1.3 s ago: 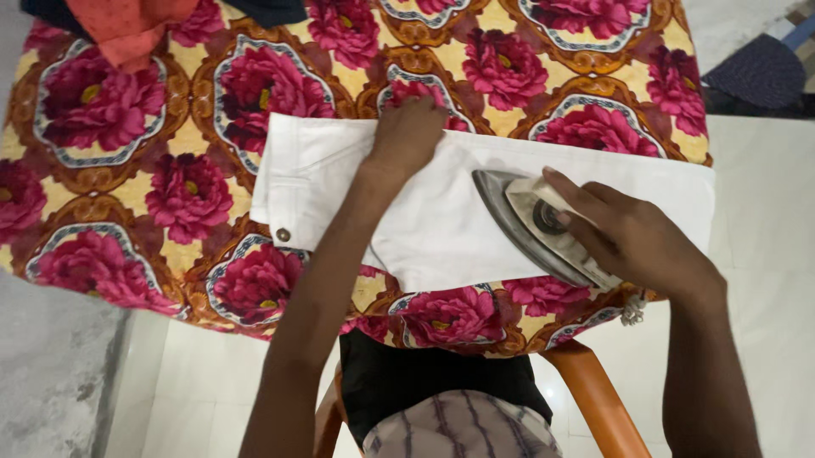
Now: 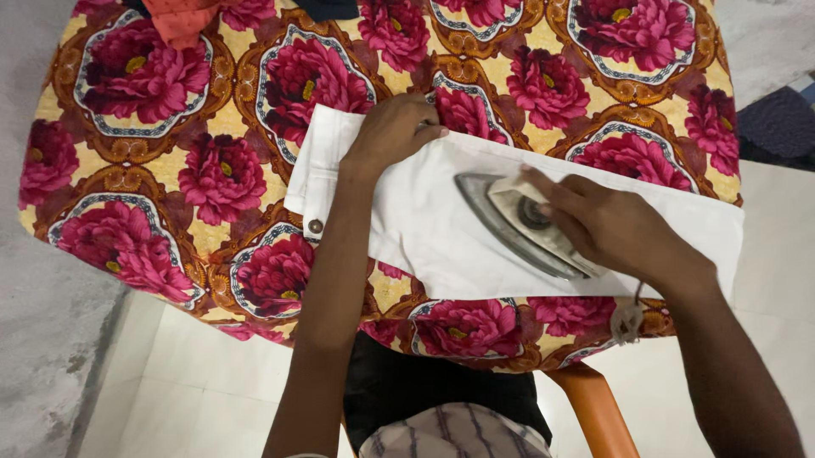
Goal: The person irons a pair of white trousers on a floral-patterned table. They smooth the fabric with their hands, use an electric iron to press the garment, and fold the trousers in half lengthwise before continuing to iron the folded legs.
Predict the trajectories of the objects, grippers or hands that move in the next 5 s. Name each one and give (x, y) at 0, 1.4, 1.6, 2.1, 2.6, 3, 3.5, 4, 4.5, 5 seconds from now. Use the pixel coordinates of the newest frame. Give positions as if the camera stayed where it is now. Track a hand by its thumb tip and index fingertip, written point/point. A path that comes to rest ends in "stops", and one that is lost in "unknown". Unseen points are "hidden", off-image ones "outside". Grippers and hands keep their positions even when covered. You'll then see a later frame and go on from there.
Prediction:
cream and steel electric iron: (530, 223) (503, 207) (494, 214) (457, 215) (487, 244) (482, 264) (492, 281) (490, 280) (486, 283) (483, 290)
left hand: (444, 132)/(429, 129) (435, 129)/(424, 128) (395, 145)/(379, 123) (307, 153)/(298, 152) (324, 195)/(296, 189) (314, 198)/(298, 199) (405, 279)/(392, 259) (433, 313)/(427, 302) (423, 265)/(405, 285) (411, 266)/(406, 280)
right hand: (550, 219)/(524, 170) (520, 200)/(493, 155) (509, 211)/(474, 167) (475, 205)/(435, 166) (511, 241)/(465, 198) (505, 264)/(456, 220) (520, 285)/(480, 240) (516, 280)/(482, 233) (512, 286)/(485, 247) (513, 291)/(480, 247)

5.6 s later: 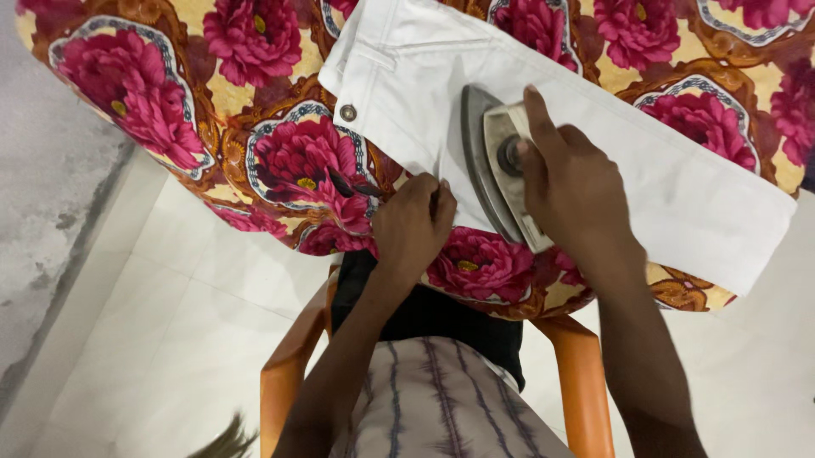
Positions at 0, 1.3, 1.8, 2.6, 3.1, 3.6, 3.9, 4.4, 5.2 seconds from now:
cream and steel electric iron: (504, 165) (532, 175) (546, 166) (579, 176) (599, 197) (624, 226) (627, 213) (654, 216) (676, 239)
left hand: (448, 184)/(433, 200) (447, 189)/(432, 203) (461, 185)/(442, 195) (527, 165)/(534, 117) (526, 166)/(532, 118) (554, 168)/(555, 116) (587, 175)/(606, 126) stops
right hand: (525, 150)/(532, 91) (552, 162)/(578, 104) (571, 152)/(605, 97) (606, 161)/(651, 113) (625, 187)/(670, 139) (647, 223)/(699, 175) (653, 213)/(705, 166) (676, 214)/(737, 176) (712, 232)/(767, 201)

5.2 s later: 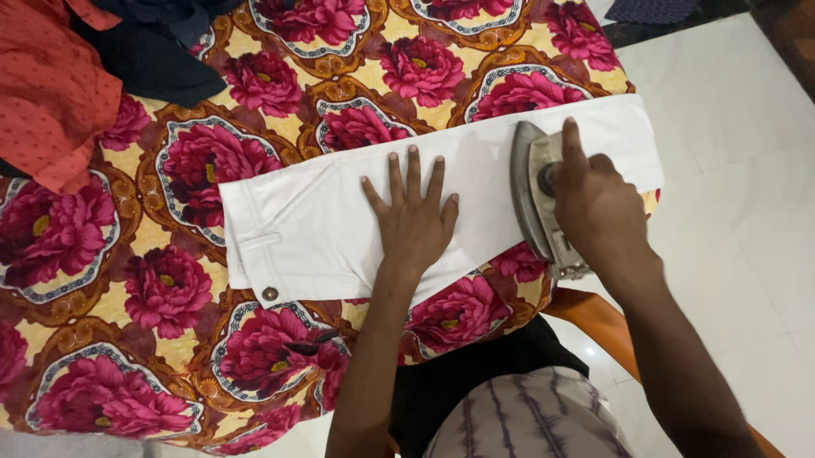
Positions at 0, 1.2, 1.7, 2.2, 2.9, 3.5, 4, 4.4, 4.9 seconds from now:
cream and steel electric iron: (545, 193) (602, 170) (407, 229) (295, 213) (326, 217) (330, 213) (329, 215) (331, 223) (335, 234)
left hand: (453, 197)/(438, 159) (428, 207)/(408, 166) (245, 190)/(232, 196) (228, 186)/(223, 192) (225, 184)/(221, 187) (250, 254)/(234, 257) (230, 261)/(219, 256) (239, 254)/(226, 251) (240, 256)/(227, 255)
right hand: (559, 172)/(572, 124) (606, 159)/(603, 114) (424, 217)/(371, 173) (300, 199)/(255, 171) (330, 201)/(279, 177) (338, 197)/(293, 176) (341, 197)/(294, 177) (335, 205)/(282, 192) (334, 216)/(288, 197)

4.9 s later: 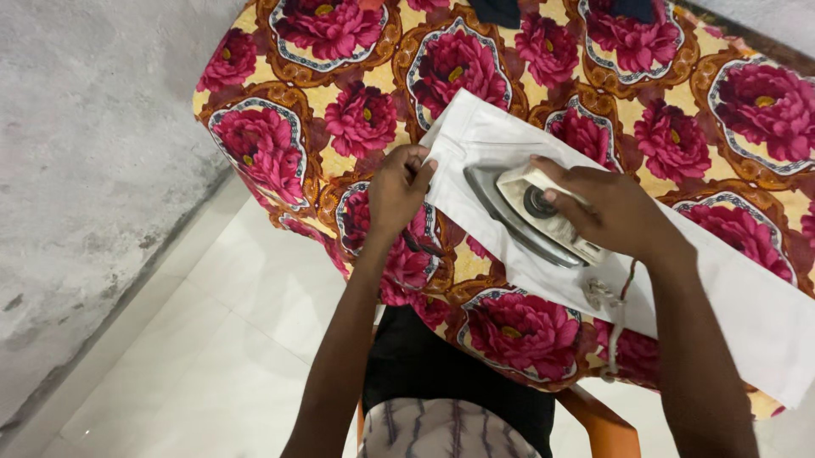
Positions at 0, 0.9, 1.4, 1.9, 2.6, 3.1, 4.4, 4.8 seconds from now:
cream and steel electric iron: (535, 214) (533, 218) (551, 243) (595, 290) outside outside outside outside
left hand: (433, 162)/(424, 153) (430, 163)/(422, 155) (430, 164)/(421, 157) (429, 167)/(420, 158) (426, 171)/(418, 163) (427, 170)/(419, 164) (426, 172)/(417, 168) (432, 169)/(421, 161)
right hand: (549, 201)/(533, 157) (545, 201)/(545, 154) (567, 235)/(559, 185) (613, 301)/(597, 242) outside outside outside outside

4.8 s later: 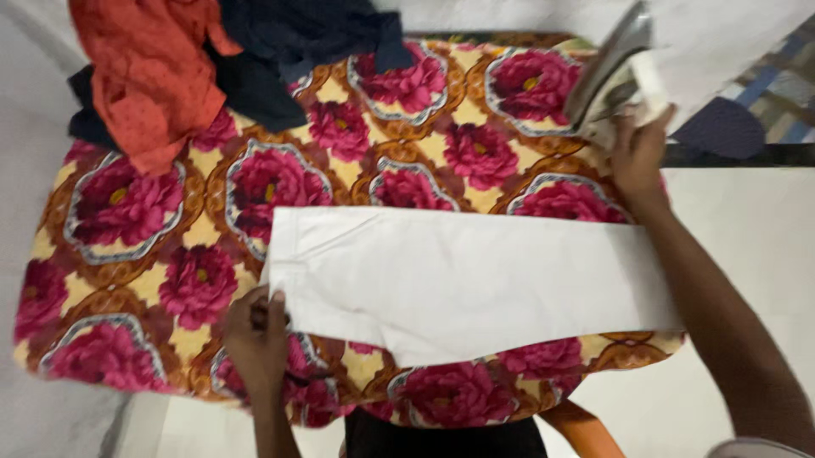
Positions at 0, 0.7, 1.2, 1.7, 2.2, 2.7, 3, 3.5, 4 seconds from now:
cream and steel electric iron: (619, 84) (634, 104) stops
white trousers: (465, 282) (465, 282) (472, 285) (473, 294) (478, 308) (466, 293) (475, 292) (468, 294) (468, 285)
left hand: (279, 293)/(268, 289) (273, 283)/(262, 281) (300, 250)/(276, 255) (295, 249)/(281, 230) (271, 343)/(258, 324) (261, 260)/(257, 261) (287, 240)/(274, 238) (304, 234)/(273, 237) (582, 274)/(580, 217)
right hand: (632, 111)/(658, 100) (618, 173)/(650, 148) (614, 258)/(616, 230) (619, 266)/(624, 239) (639, 274)/(636, 261) (631, 255)/(636, 245) (611, 254)/(620, 232) (610, 265)/(619, 233) (640, 268)/(643, 256)

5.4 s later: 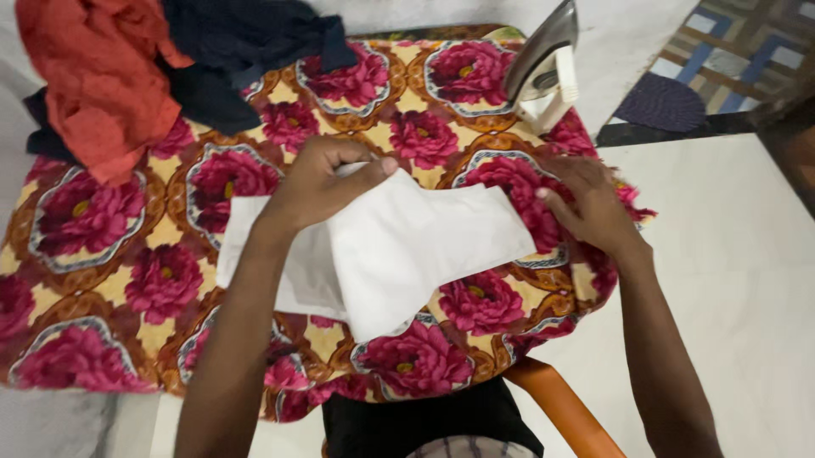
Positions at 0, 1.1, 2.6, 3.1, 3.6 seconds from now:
white trousers: (382, 248) (403, 229) (259, 242) (267, 256) (235, 260)
left hand: (390, 167)/(374, 186) (254, 217)/(246, 220) outside (5, 296)/outside (306, 289)/(300, 274)
right hand: (543, 192)/(545, 164) (493, 191)/(498, 191) (415, 184)/(432, 175) (446, 185)/(454, 169) (472, 214)/(477, 194)

